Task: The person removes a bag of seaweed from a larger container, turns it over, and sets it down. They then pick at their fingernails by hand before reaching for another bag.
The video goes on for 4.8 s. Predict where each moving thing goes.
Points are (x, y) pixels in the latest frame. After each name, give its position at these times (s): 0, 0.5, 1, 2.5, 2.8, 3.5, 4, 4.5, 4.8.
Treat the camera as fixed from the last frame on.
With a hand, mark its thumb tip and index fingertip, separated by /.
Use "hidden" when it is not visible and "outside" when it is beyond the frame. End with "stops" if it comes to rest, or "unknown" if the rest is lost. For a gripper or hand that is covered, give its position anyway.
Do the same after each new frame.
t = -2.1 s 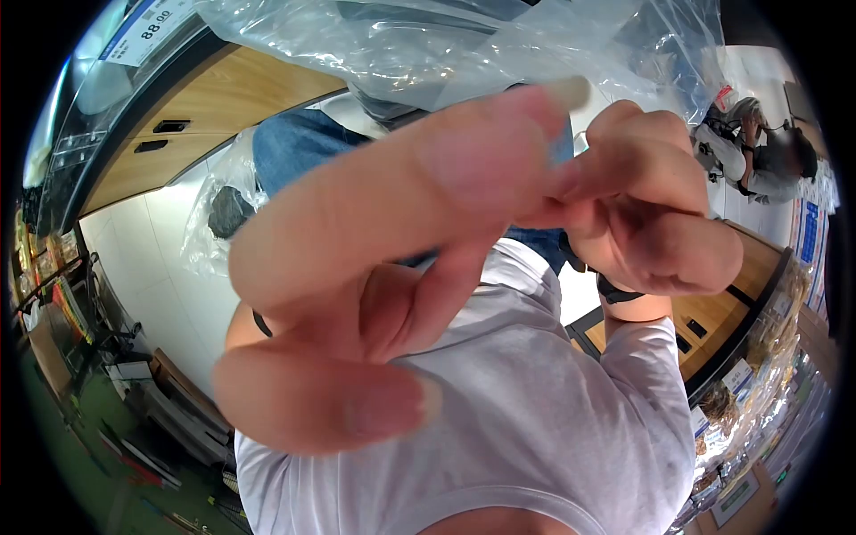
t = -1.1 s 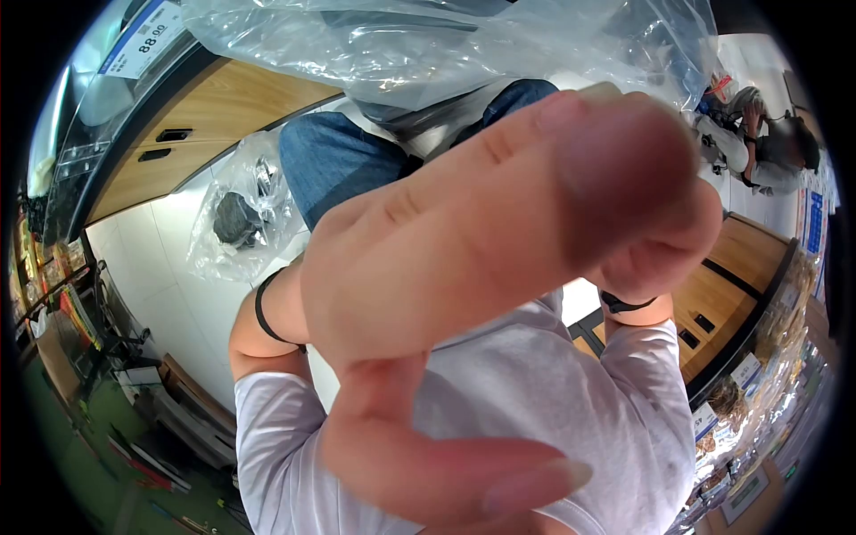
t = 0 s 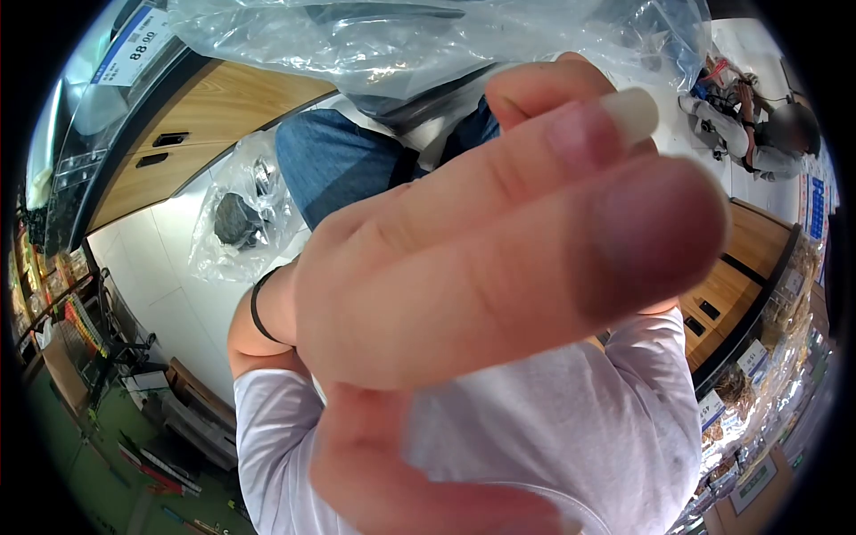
left hand: (400, 231)/(288, 108) (440, 195)/(319, 72) (426, 217)/(293, 118) (356, 179)/(70, 275) (327, 198)/(101, 284) (303, 228)/(86, 318) (209, 262)/(57, 285) (205, 250)/(53, 270) (246, 245)/(56, 294)
right hand: (504, 175)/(507, 171) (511, 170)/(531, 170) (552, 162)/(568, 206) (538, 148)/(623, 185) (510, 168)/(621, 173) (481, 172)/(628, 173) (486, 179)/(613, 193) (493, 181)/(611, 183) (498, 158)/(572, 188)

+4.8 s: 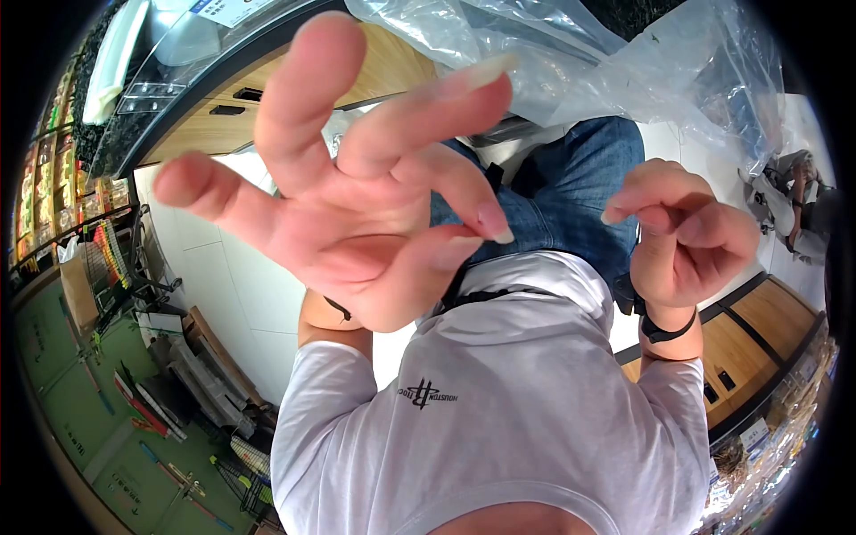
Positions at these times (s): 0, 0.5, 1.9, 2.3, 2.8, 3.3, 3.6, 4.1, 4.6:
left hand: (419, 216)/(163, 191) (491, 200)/(366, 148) (562, 214)/(502, 64) (570, 195)/(312, 108) (572, 195)/(230, 198) (445, 366)/(331, 400) (374, 432)/(409, 463) (370, 435)/(460, 379) (431, 466)/(503, 449)
right hand: (634, 206)/(675, 243) (583, 255)/(679, 276) (618, 197)/(631, 217) (628, 193)/(642, 232) (614, 210)/(645, 237) (630, 202)/(688, 188) (574, 239)/(581, 185) (581, 252)/(589, 207) (582, 266)/(587, 212)

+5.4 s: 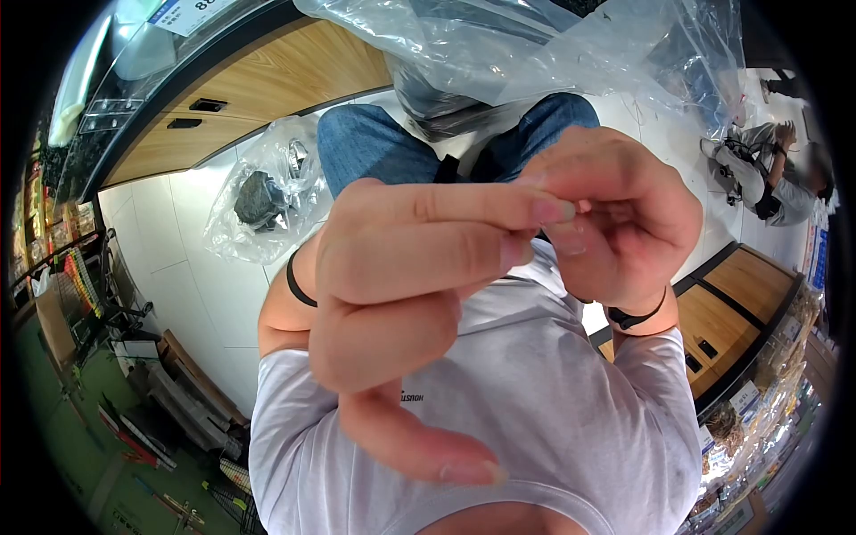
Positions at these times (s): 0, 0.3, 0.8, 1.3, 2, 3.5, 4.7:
left hand: (407, 454)/(459, 497) (412, 431)/(455, 482) (519, 285)/(465, 447) (493, 230)/(471, 372) (369, 167)/(333, 167) (373, 186)/(361, 149) (393, 145)/(385, 113)
right hand: (538, 227)/(538, 175) (537, 208)/(535, 172) (543, 210)/(531, 178) (547, 179)/(535, 153) (732, 165)/(744, 172) (759, 244)/(756, 193) (789, 323)/(804, 270)

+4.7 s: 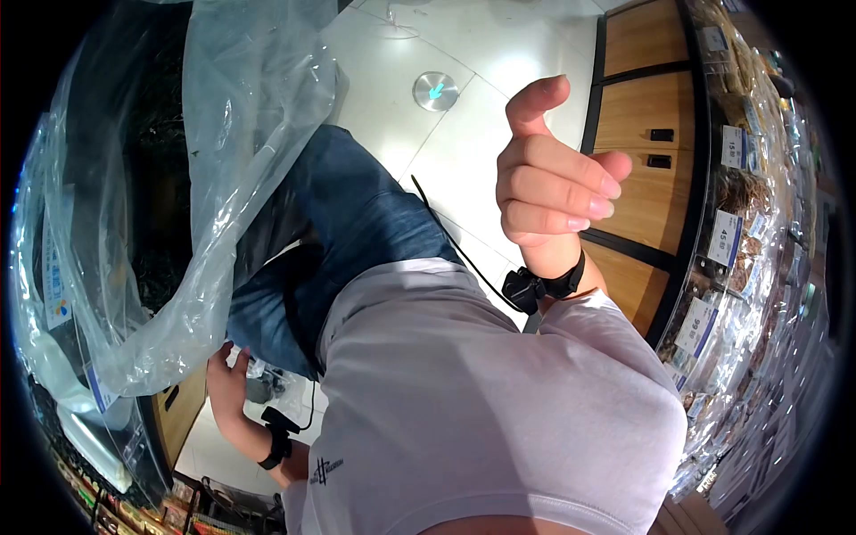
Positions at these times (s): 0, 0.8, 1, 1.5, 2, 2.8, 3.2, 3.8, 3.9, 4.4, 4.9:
left hand: (242, 348)/(223, 333) (179, 473)/(160, 466) (184, 484)/(166, 481) (194, 500)/(179, 500) (197, 506)/(188, 510) (197, 504)/(191, 513) (196, 503)/(191, 509) (197, 497)/(191, 506) (198, 492)/(191, 506) (184, 481)/(179, 483) (155, 411)/(168, 437)
right hand: (630, 160)/(555, 69) (314, 209)/(278, 186) (289, 217)/(257, 203) (274, 247)/(239, 228) (275, 252)/(239, 232) (270, 249)/(238, 230) (272, 252)/(238, 231) (279, 253)/(244, 235) (280, 253)/(246, 234) (292, 246)/(252, 230) (291, 232)/(251, 226)

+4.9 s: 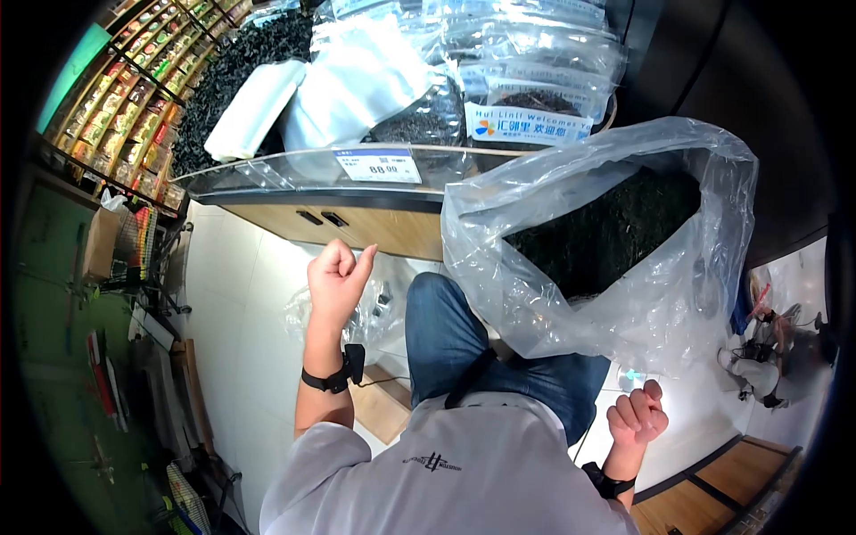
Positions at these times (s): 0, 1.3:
left hand: (371, 245)/(341, 266) (402, 93)/(388, 95)
right hand: (650, 415)/(659, 394) (659, 431)/(665, 416)

